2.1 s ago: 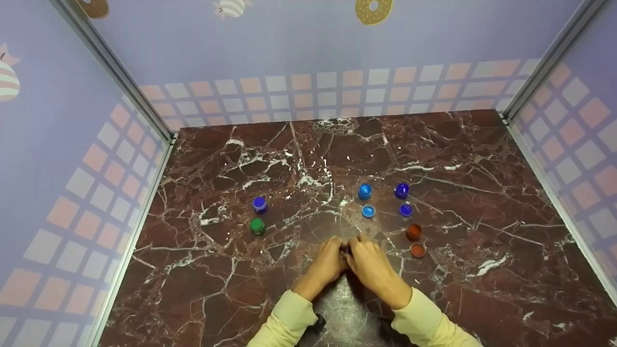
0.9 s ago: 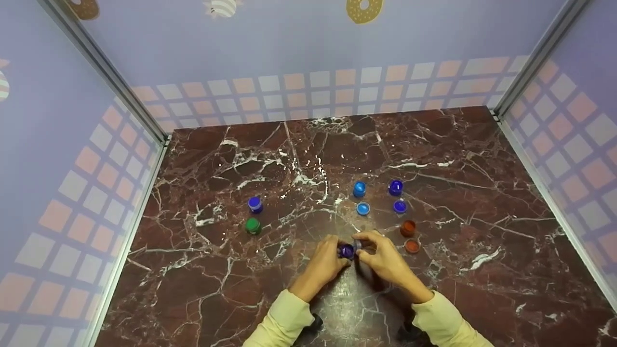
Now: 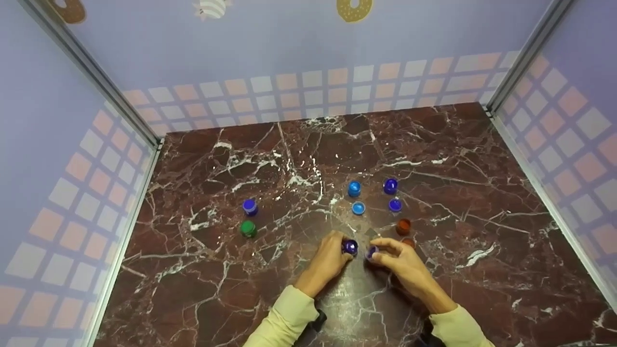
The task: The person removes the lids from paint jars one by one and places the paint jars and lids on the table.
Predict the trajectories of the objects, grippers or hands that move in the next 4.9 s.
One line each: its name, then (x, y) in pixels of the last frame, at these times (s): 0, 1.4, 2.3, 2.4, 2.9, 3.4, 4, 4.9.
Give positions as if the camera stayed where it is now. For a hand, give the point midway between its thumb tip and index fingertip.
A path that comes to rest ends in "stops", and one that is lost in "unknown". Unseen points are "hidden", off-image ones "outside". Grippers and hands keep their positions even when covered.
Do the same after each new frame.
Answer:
purple paint jar: (350, 248) (362, 229) stops
left hand: (346, 245) (359, 227) (358, 226) (357, 226) (344, 227) (289, 226) (243, 225) (255, 224)

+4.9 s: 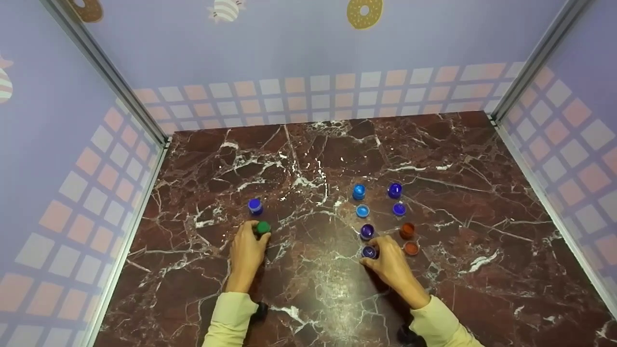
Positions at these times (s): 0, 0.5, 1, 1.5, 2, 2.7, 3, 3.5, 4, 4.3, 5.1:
green paint jar: (262, 230) (281, 236) (305, 247) (319, 256) (321, 257) (317, 256) stops
green jar lid: (263, 227) (282, 233) (307, 244) (322, 253) (324, 254) (320, 253) stops
left hand: (260, 223) (279, 231) (304, 241) (319, 252) stops
right hand: (362, 250) (363, 246) (347, 239) (319, 246) (316, 248) (316, 250) (318, 251) (316, 255) (315, 253) (325, 238) (321, 249)

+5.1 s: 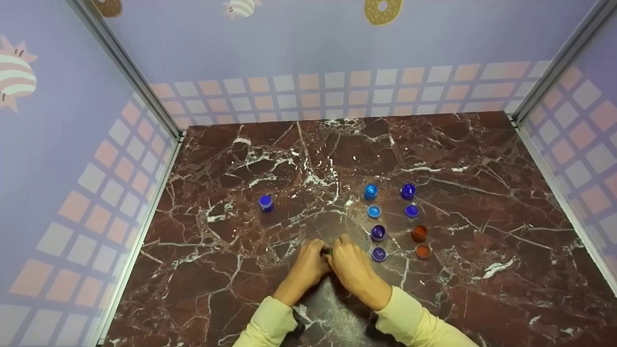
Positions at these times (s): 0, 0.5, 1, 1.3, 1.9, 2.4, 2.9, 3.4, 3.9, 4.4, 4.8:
right hand: (331, 248) (331, 251) (330, 250) (338, 236) (330, 249) (330, 251) (331, 255) (332, 241) (331, 240) (329, 247) (329, 248)

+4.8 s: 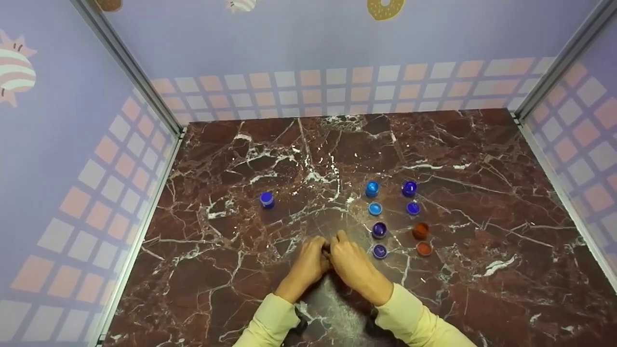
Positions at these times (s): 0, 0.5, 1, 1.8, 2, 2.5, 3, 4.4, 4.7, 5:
green jar lid: hidden hidden hidden (331, 249) (331, 250) (331, 251) (333, 254) (334, 253) (341, 250) (344, 249)

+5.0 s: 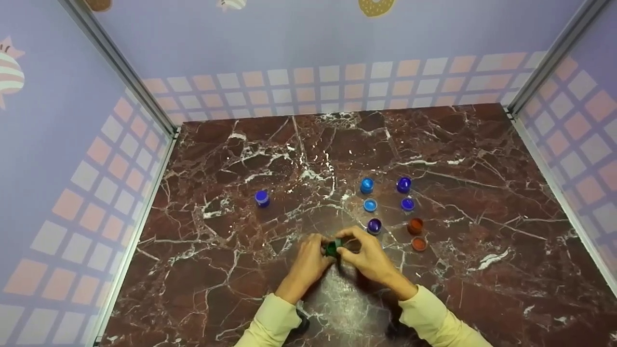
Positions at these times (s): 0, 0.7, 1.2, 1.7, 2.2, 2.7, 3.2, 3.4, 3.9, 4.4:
green paint jar: (330, 251) (333, 243) (330, 222) (329, 203) (330, 193) (329, 186) stops
green jar lid: (339, 246) (348, 249) (347, 250) (340, 252) (338, 242) (338, 222) (334, 206) stops
left hand: (329, 247) (331, 239) (329, 217) (330, 199) (330, 189) (330, 182) (330, 181) (329, 181) (328, 182) (308, 178)
right hand: (335, 241) (344, 244) (338, 245) (332, 250) (331, 239) (333, 218) (330, 203) stops

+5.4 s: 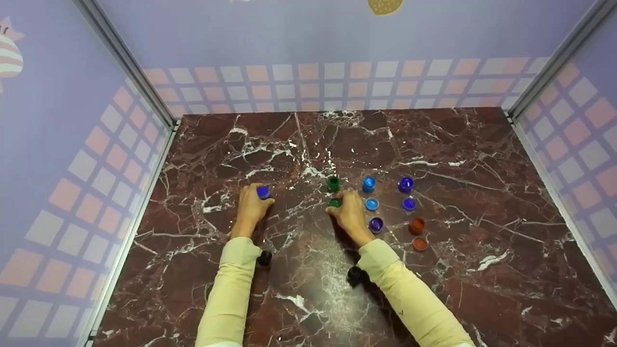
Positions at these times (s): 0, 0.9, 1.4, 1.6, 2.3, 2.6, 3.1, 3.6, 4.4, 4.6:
blue paint jar with lid: (263, 193) (272, 205) (288, 217) (297, 223) (319, 238) (325, 248) (324, 250) stops
left hand: (265, 188) (273, 203) (289, 215) (298, 220) (316, 238) (320, 245) (321, 248) stops
right hand: (328, 201) (334, 202) (333, 208) (326, 213) (320, 235) (322, 242) (324, 246) (321, 250) (326, 233) (326, 237)

